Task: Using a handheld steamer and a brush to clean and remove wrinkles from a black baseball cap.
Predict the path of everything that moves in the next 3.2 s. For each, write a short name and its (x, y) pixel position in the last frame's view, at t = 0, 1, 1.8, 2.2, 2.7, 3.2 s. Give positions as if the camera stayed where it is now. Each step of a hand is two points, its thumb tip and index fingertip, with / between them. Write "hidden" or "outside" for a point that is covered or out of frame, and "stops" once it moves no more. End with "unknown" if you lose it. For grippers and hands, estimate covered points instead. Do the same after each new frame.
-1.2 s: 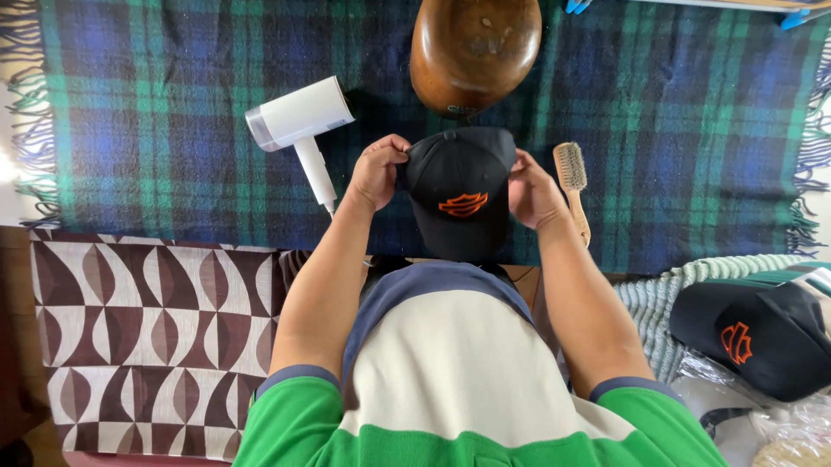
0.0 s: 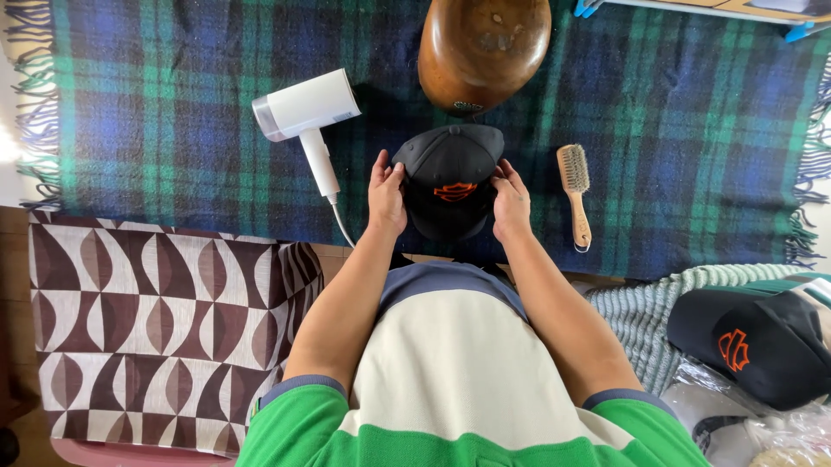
black baseball cap with orange logo: (451, 180) (459, 188) (265, 315) (165, 223) (115, 84) (71, 51)
left hand: (401, 165)/(383, 152) (406, 176)/(405, 164) (270, 355)/(235, 369) (180, 251)/(122, 269) (136, 129)/(125, 128) (95, 127)/(84, 133)
right hand: (496, 179)/(503, 160) (498, 191)/(505, 162) (281, 282)/(260, 264) (187, 201)/(163, 175) (127, 57)/(105, 37) (134, 56)/(125, 24)

